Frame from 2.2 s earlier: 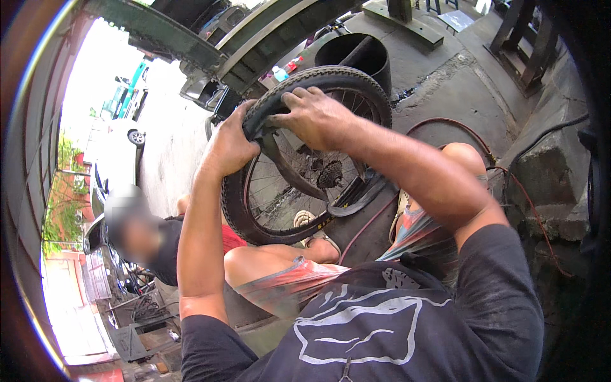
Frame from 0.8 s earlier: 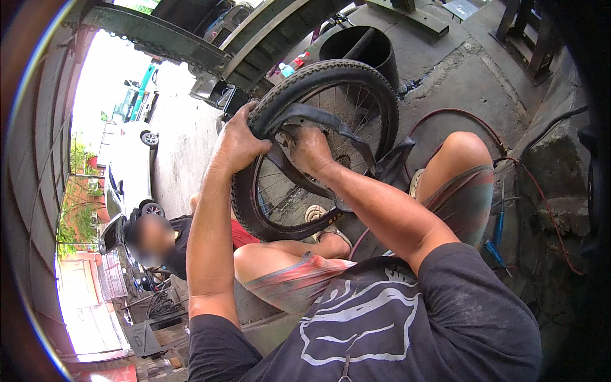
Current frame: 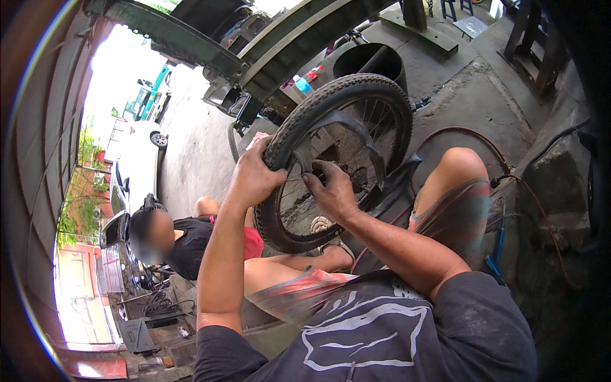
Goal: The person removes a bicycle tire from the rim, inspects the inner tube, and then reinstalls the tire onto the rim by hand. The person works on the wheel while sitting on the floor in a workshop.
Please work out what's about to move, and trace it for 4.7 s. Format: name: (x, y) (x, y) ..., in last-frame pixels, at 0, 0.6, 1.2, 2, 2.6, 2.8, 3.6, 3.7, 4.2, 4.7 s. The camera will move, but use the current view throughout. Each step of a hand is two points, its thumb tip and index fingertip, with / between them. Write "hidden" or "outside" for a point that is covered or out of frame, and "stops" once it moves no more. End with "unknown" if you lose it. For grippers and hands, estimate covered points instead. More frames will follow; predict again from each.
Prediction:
bicycle wheel with black knobby tire: (332, 164) (346, 160) (354, 164) (352, 158) (359, 157) (360, 158) (357, 159) (354, 157) (351, 159) (346, 159)
black rubber inner tube: (351, 158) (352, 152) (354, 158) (350, 152) (368, 155) (368, 166) (362, 203) (366, 205) (390, 196) (388, 197)
left hand: (284, 172)/(274, 142) (298, 148)/(299, 129) (324, 151)/(320, 129) (302, 185)/(279, 142) (310, 188)/(287, 143) (315, 186)/(295, 140) (324, 196)/(303, 144) (319, 192)/(300, 140) (308, 170)/(285, 123) (300, 155)/(285, 126)
right hand: (305, 176)/(311, 161) (330, 136)/(326, 136) (335, 150)/(333, 150) (321, 165)/(321, 153) (317, 174)/(313, 175) (338, 151)/(333, 150) (349, 131)/(336, 140) (345, 134)/(334, 140) (314, 192)/(314, 179) (298, 213)/(287, 211)

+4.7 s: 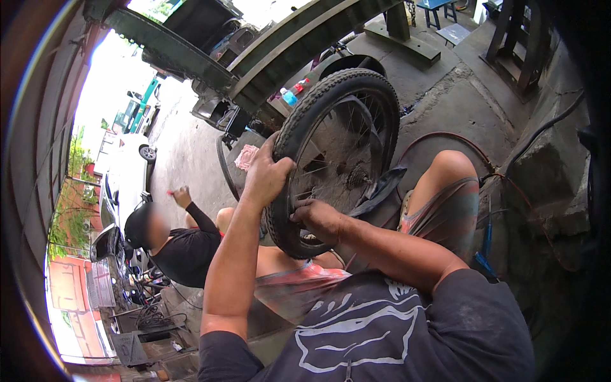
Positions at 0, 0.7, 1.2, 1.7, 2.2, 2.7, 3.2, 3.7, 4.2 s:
bicycle wheel with black knobby tire: (332, 164) (330, 167) (330, 164) (330, 161) (330, 158) (329, 157) (330, 157) (335, 151) (317, 175)
black rubber inner tube: (374, 199) (372, 202) (372, 200) (371, 206) (370, 204) (369, 210) (373, 216) (375, 214) (346, 215)
left hand: (289, 161)/(275, 135) (293, 154)/(276, 133) (293, 162)/(267, 133) (290, 183)/(281, 168) (287, 168)/(278, 161) (286, 159)/(278, 157) (285, 153)/(278, 153) (294, 178)/(280, 151) (275, 191)/(274, 171)
right hand: (288, 217)/(278, 216) (297, 202)/(291, 205) (295, 226)/(292, 213) (304, 225)/(295, 218) (299, 228)/(294, 220) (306, 246)/(305, 236) (316, 248)/(312, 240) (309, 244)/(308, 236) (277, 250)/(277, 241)

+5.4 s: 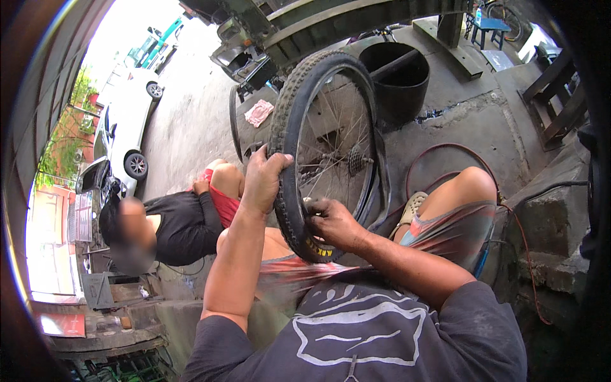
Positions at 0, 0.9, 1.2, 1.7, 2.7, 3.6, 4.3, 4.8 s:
bicycle wheel with black knobby tire: (325, 158) (327, 143) (321, 150) (316, 160) (320, 162) (323, 167) (316, 176) (315, 177)
black rubber inner tube: (382, 191) (386, 170) (384, 172) (379, 172) (378, 183) (379, 182) (372, 186) (373, 190)
left hand: (285, 155)/(289, 152) (292, 154)/(280, 131) (295, 175)/(291, 160) (270, 158)/(281, 155) (261, 125)/(282, 127) (285, 154)/(281, 146) (265, 166)/(273, 148) (258, 156)/(267, 141)
right hand: (305, 220)/(299, 217) (308, 196)/(306, 186) (313, 199)/(307, 188) (315, 216)/(301, 202) (325, 222)/(318, 227) (325, 234)/(318, 220) (331, 235)/(317, 232) (339, 248)/(325, 229)

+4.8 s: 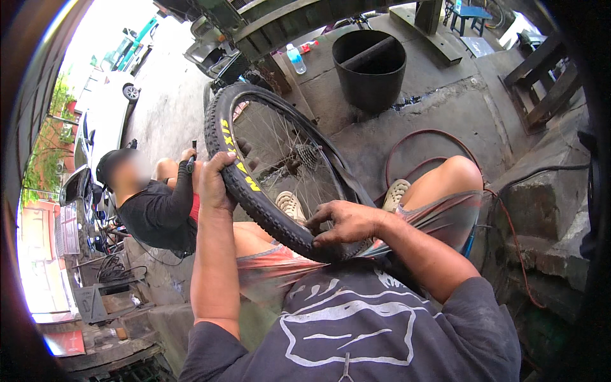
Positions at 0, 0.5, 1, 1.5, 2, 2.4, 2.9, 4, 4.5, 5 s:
bicycle wheel with black knobby tire: (288, 172) (286, 168) (280, 170) (272, 167) (273, 163) (272, 160) (277, 154) (301, 140) stops
black rubber inner tube: (349, 181) (351, 185) (349, 184) (343, 180) (320, 157) (322, 155) (321, 159) (344, 162) (325, 195) (351, 172)
left hand: (229, 154)/(238, 138) (221, 141)/(232, 134) (208, 137)/(221, 133) (214, 133)/(226, 129) (223, 125)/(230, 125) (219, 124)/(225, 125) (237, 131)/(245, 133) (300, 163)/(266, 135) (267, 157)/(261, 137) (263, 147)/(266, 125)
right hand: (318, 244)/(303, 224) (307, 249)/(303, 232) (327, 230)/(313, 226) (321, 242)/(311, 232) (320, 247)/(330, 224) (313, 251)/(317, 226) (319, 247)/(317, 227) (288, 205)/(290, 190) (316, 203)/(308, 196) (309, 191)/(309, 204)

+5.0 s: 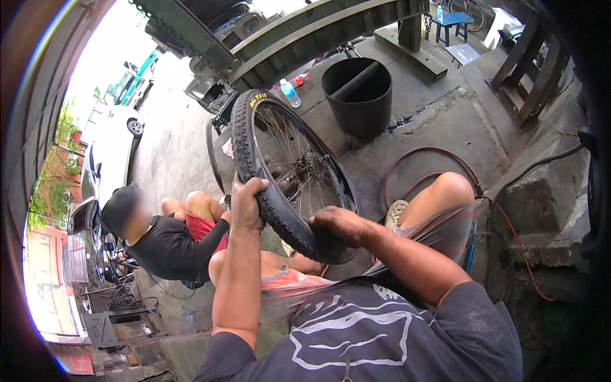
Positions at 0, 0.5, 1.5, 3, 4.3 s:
black rubber inner tube: (346, 199) (343, 204) (345, 206) (321, 228) (330, 232)
left hand: (262, 183)/(264, 162) (257, 177)/(262, 157) (260, 165)/(264, 143) (266, 180)/(269, 163) (261, 149)/(261, 138)
right hand: (307, 220)/(309, 232) (310, 234)/(302, 228) (310, 237)/(305, 222) (327, 234)/(321, 228) (305, 272)/(302, 261)

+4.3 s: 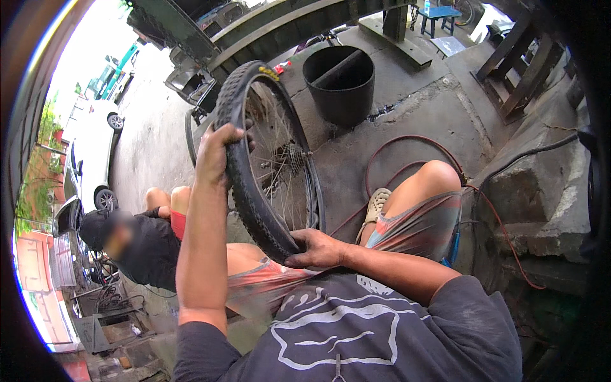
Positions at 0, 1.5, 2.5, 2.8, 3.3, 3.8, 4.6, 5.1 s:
bicycle wheel with black knobby tire: (272, 162) (273, 170) (311, 184) (303, 179) (312, 176) (287, 190) (297, 194) (303, 175)
left hand: (238, 137)/(237, 126) (234, 163)/(233, 133) (258, 184)/(258, 142) (254, 185)/(257, 147) (269, 186)/(259, 118) (256, 181)/(260, 142) (272, 189)/(275, 161) (270, 184)/(263, 145)
right hand: (287, 264)/(283, 252) (289, 162)/(281, 114) (333, 143)/(320, 125) (329, 140)/(315, 125) (313, 160)/(303, 137) (332, 138)/(316, 111) (343, 150)/(327, 121) (332, 142)/(314, 111)

